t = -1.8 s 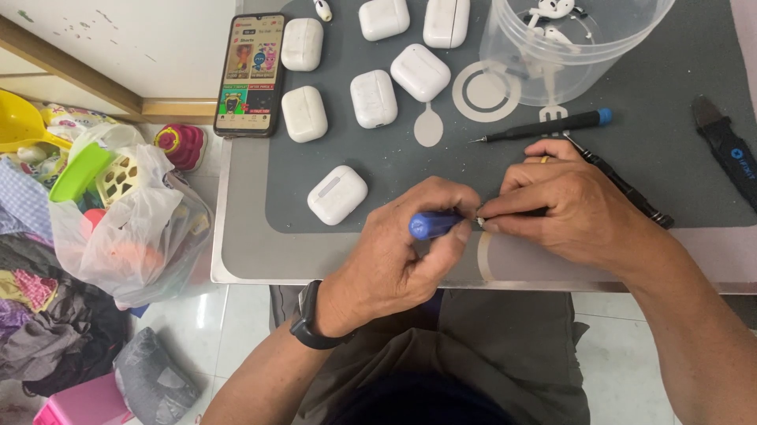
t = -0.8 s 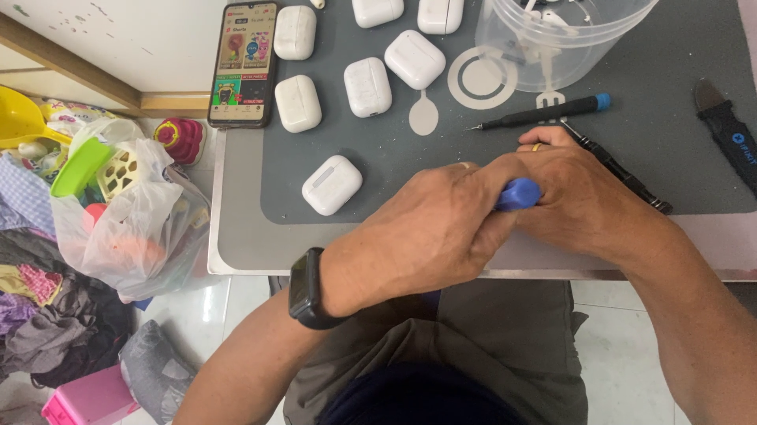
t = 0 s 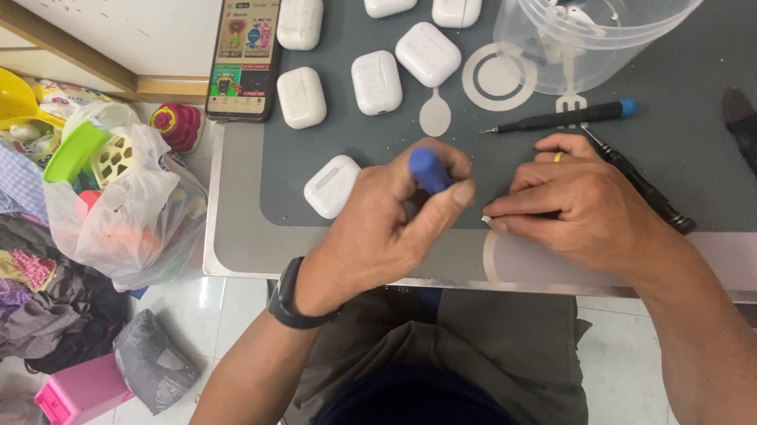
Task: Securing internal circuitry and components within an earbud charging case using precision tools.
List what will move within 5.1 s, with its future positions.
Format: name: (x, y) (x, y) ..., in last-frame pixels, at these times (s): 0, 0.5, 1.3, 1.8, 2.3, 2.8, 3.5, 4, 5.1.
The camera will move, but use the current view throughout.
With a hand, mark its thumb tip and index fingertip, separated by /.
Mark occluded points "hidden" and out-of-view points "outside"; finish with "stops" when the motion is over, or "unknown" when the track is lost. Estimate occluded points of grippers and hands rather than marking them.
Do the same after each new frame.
blue-handled screwdriver: (433, 176) (399, 154) stops
tiny white and metal component: (486, 218) (513, 208) (505, 212) (510, 220) (517, 219) (515, 216) (517, 214) (517, 211) (510, 229)
left hand: (469, 189)/(459, 190) (490, 231)/(507, 189) (498, 216)/(505, 198) (495, 225)/(509, 206) (502, 228)/(514, 214) (511, 223)/(522, 217) (511, 223)/(520, 211) (510, 217)/(521, 206) (514, 240)/(523, 231)
right hand: (494, 221)/(488, 218) (521, 214)/(510, 201) (514, 219)/(497, 207) (518, 226)/(502, 215) (524, 224)/(505, 215) (527, 223)/(507, 214) (529, 219)/(512, 209) (522, 220)/(512, 202) (515, 232)/(508, 222)

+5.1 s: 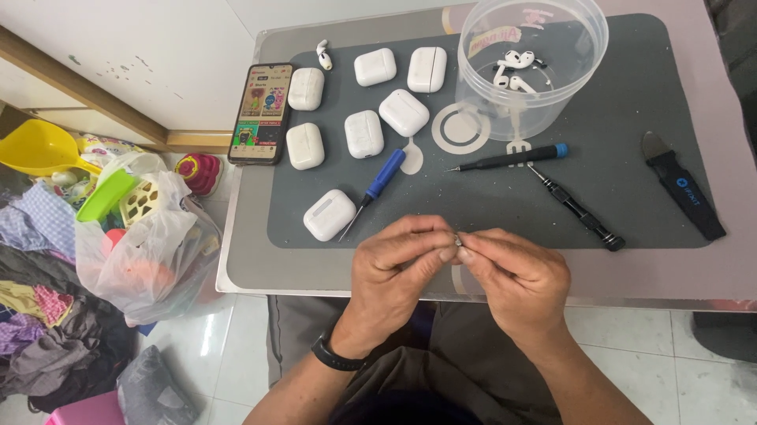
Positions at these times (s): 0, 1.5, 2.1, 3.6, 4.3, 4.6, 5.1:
blue-handled screwdriver: (377, 187) (377, 187) (377, 187) (384, 214) (412, 238) (428, 236) (441, 221)
tiny white and metal component: (458, 241) (442, 233) hidden (465, 234) (464, 237) (468, 239) hidden
left hand: (459, 248)/(464, 241) (457, 241)/(449, 234) (453, 228)/(457, 227) (401, 227)/(400, 204) (429, 247)/(437, 233) (443, 243)/(451, 232) (442, 235)/(459, 223)
right hand: (466, 245)/(458, 236) (453, 246)/(443, 228) (460, 230)/(447, 218) (467, 240)/(466, 231) (471, 240)/(464, 237) (474, 240)/(469, 239) (476, 239)/(476, 244)

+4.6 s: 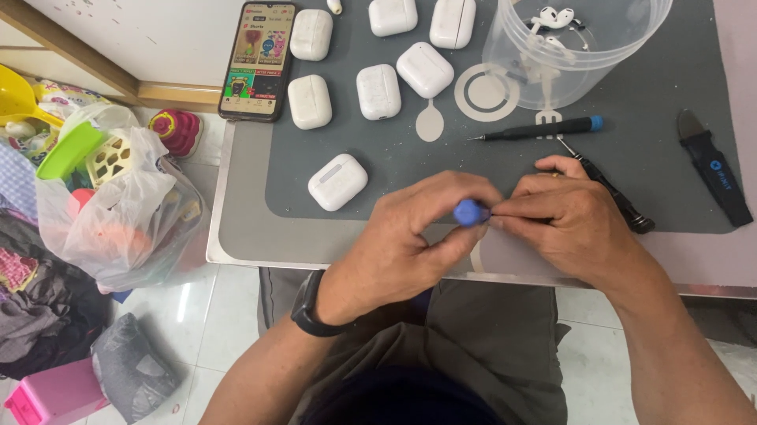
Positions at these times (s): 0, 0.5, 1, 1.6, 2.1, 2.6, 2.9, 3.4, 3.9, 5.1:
blue-handled screwdriver: (472, 214) (488, 197) (507, 201) (473, 166) (470, 203) (476, 217) (475, 221) (487, 227) (498, 228) (479, 208)
left hand: (483, 222)/(496, 210) (480, 213)/(505, 200) (504, 219)/(525, 189) (487, 193)/(497, 170) (483, 217)/(494, 205) (484, 228)/(497, 217) (483, 232)/(497, 221) (494, 233)/(506, 223) (496, 240)/(514, 222) (483, 222)/(494, 221)
right hand: (496, 219)/(491, 218) (498, 218)/(498, 223) (499, 213)/(510, 227) (492, 219)/(489, 216) (496, 217)/(494, 220) (496, 223)/(503, 225) (494, 220)/(503, 222) (490, 222)/(512, 228) (492, 217)/(509, 231) (490, 223)/(502, 226)

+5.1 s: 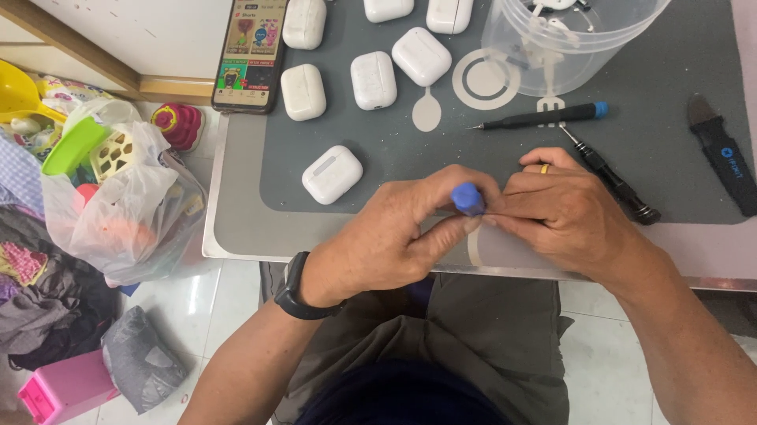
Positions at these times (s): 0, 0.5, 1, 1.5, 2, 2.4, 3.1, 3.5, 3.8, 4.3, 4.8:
blue-handled screwdriver: (470, 201) (427, 187) (461, 205) (528, 171) (425, 184) (410, 206) (546, 207) (566, 237) (541, 271) (540, 268) (552, 253)
tiny white and metal component: hidden (479, 215) (478, 216) (476, 216) (475, 217) (475, 214) (483, 215) (487, 215) (479, 210) (483, 200) (470, 175)
left hand: (475, 215)/(487, 214) (437, 200)/(447, 188) (466, 224)/(479, 206) (511, 200)/(524, 183) (448, 206)/(445, 191) (431, 216)/(427, 208) (524, 224)/(501, 211) (485, 215)/(473, 225) (475, 209)/(488, 214) (477, 197)/(487, 196) (465, 181)/(474, 171)
right hand: (487, 215)/(499, 219) (485, 214)/(484, 210) (488, 215)/(490, 209) (507, 204)/(526, 230) (481, 220)/(475, 213) (480, 212)/(478, 214) (538, 196)/(558, 199) (560, 253)/(577, 230) (544, 276)/(555, 270) (543, 274)/(556, 267) (551, 268)/(550, 234)

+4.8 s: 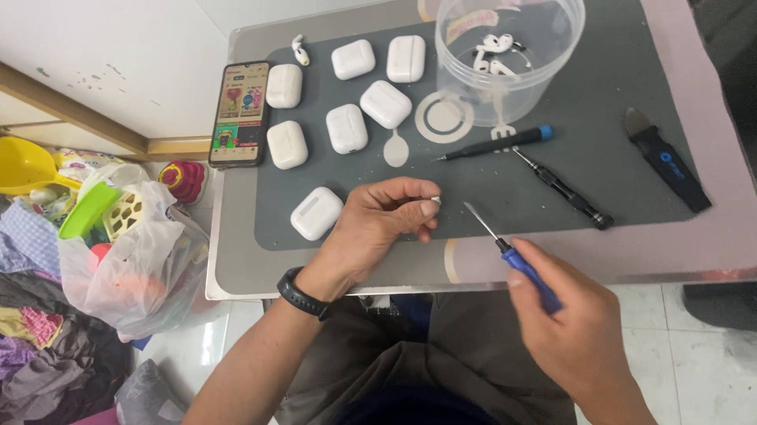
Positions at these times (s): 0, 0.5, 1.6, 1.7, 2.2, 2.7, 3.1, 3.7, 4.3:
blue-handled screwdriver: (518, 262) (491, 226) (449, 193) (451, 194) (446, 211) (462, 246) (451, 258) (450, 258) (444, 253)
tiny white and metal component: (435, 199) (426, 199) (420, 205) (421, 206) (418, 204) (403, 207) (403, 210) (408, 215) (408, 204)
left hand: (431, 205)/(439, 195) (419, 204)/(426, 191) (406, 207)/(415, 202) (407, 207)/(417, 204) (412, 210)/(414, 206) (391, 213)/(396, 196) (390, 219)/(395, 199) (399, 221)/(404, 201) (397, 205)/(408, 194)
right hand: (519, 276)/(515, 245) (498, 239)/(489, 213) (428, 212)/(430, 179) (431, 211)/(432, 180) (435, 228)/(432, 191) (472, 258)/(463, 235) (456, 262)/(448, 244) (452, 257)/(446, 243) (446, 258)/(443, 236)

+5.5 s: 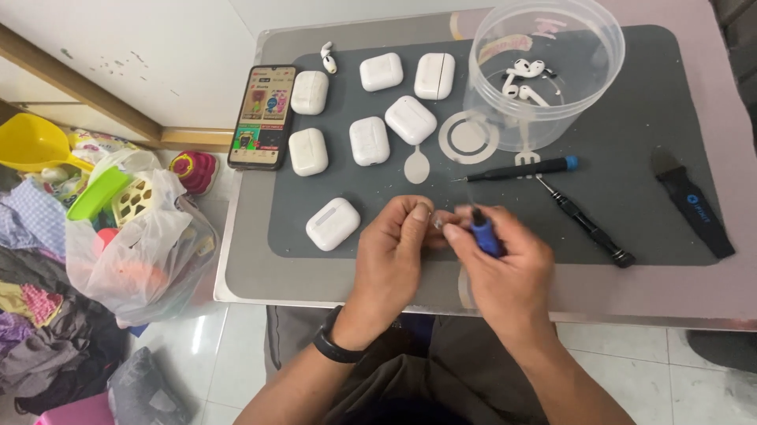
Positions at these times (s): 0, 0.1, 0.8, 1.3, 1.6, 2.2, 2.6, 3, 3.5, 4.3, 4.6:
blue-handled screwdriver: (483, 231) (512, 244) (553, 277) (586, 304) (495, 230) stops
tiny white and metal component: (438, 222) (453, 240) (453, 240) (453, 240) (452, 244) (450, 256) (441, 262) (441, 261) (439, 268) (431, 266) (433, 265)
left hand: (421, 206)/(439, 216) (419, 206)/(431, 213) (527, 37)/(511, 54) (450, 242)/(445, 234) (451, 233)/(438, 256) (435, 262)/(445, 255) (421, 265)/(421, 249) (423, 267)/(422, 253) (419, 279)/(427, 270) (424, 271)/(431, 266) (427, 259)/(435, 257)
right hand: (446, 225)/(458, 210) (483, 241)/(489, 221) unknown

